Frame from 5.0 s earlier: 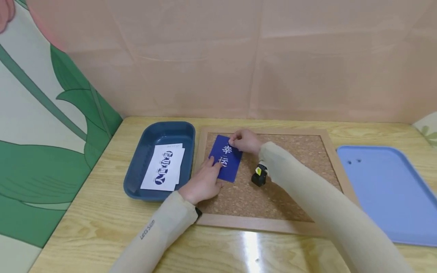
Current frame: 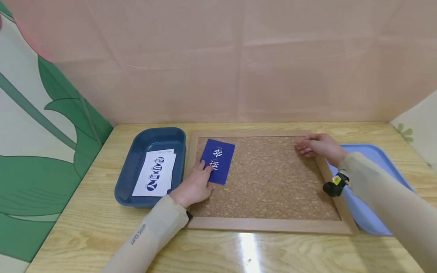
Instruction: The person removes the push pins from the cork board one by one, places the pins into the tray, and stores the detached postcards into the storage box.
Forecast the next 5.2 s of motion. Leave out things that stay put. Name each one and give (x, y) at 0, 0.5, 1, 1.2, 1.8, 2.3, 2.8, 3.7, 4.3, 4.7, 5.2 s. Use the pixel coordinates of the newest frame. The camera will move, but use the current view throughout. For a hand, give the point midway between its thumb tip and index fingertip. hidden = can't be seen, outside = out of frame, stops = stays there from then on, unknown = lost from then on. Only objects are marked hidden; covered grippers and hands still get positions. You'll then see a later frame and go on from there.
right hand: (305, 143) (312, 142) (323, 143) (327, 144) (337, 150) (345, 157) (347, 160) (341, 149) (320, 148) (303, 147) (285, 147)

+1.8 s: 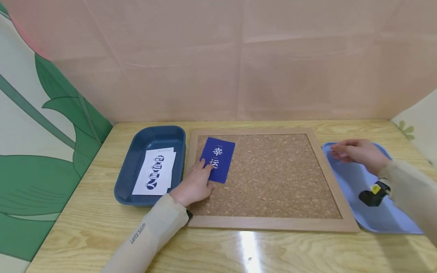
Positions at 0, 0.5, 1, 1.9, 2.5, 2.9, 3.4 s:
right hand: (338, 148) (346, 155) (347, 158) (342, 148) (321, 146) (304, 145) (285, 146)

